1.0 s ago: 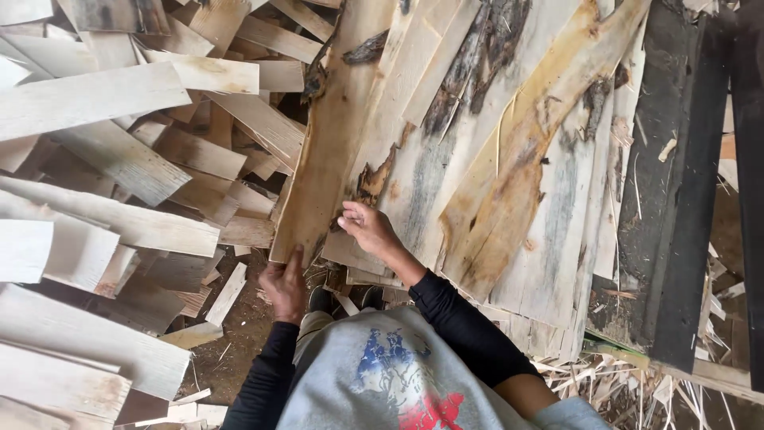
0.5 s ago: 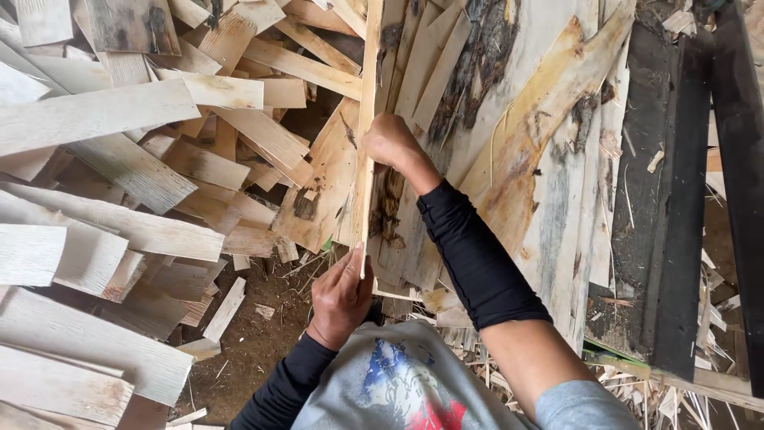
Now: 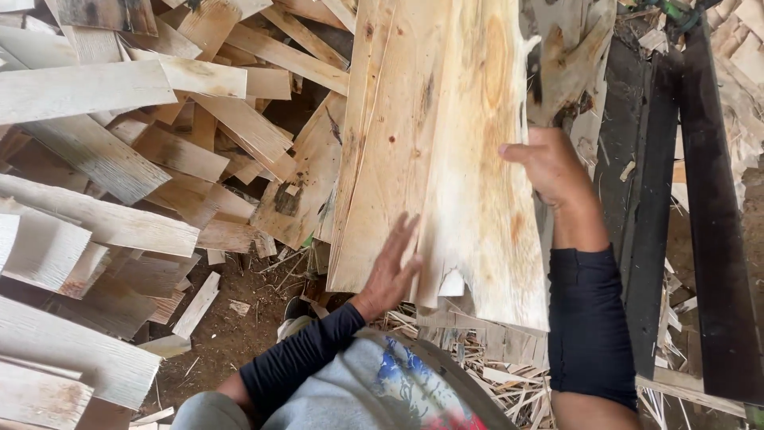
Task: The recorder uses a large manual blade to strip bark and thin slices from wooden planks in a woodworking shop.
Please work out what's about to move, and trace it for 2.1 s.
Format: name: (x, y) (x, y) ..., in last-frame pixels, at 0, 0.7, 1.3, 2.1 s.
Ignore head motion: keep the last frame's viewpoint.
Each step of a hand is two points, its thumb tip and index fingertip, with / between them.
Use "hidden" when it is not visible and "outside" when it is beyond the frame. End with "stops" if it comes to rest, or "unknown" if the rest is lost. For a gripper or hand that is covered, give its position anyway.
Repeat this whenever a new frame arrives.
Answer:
bunch of wide pale wood veneer sheets: (436, 149) (461, 155) (441, 162) (419, 168)
left hand: (421, 263)/(410, 219) (356, 210)/(343, 215) (356, 224)/(342, 228) (327, 208)/(323, 208)
right hand: (502, 151)/(499, 144) (559, 180)/(554, 178) (512, 246)/(538, 240) (477, 255)/(503, 254)

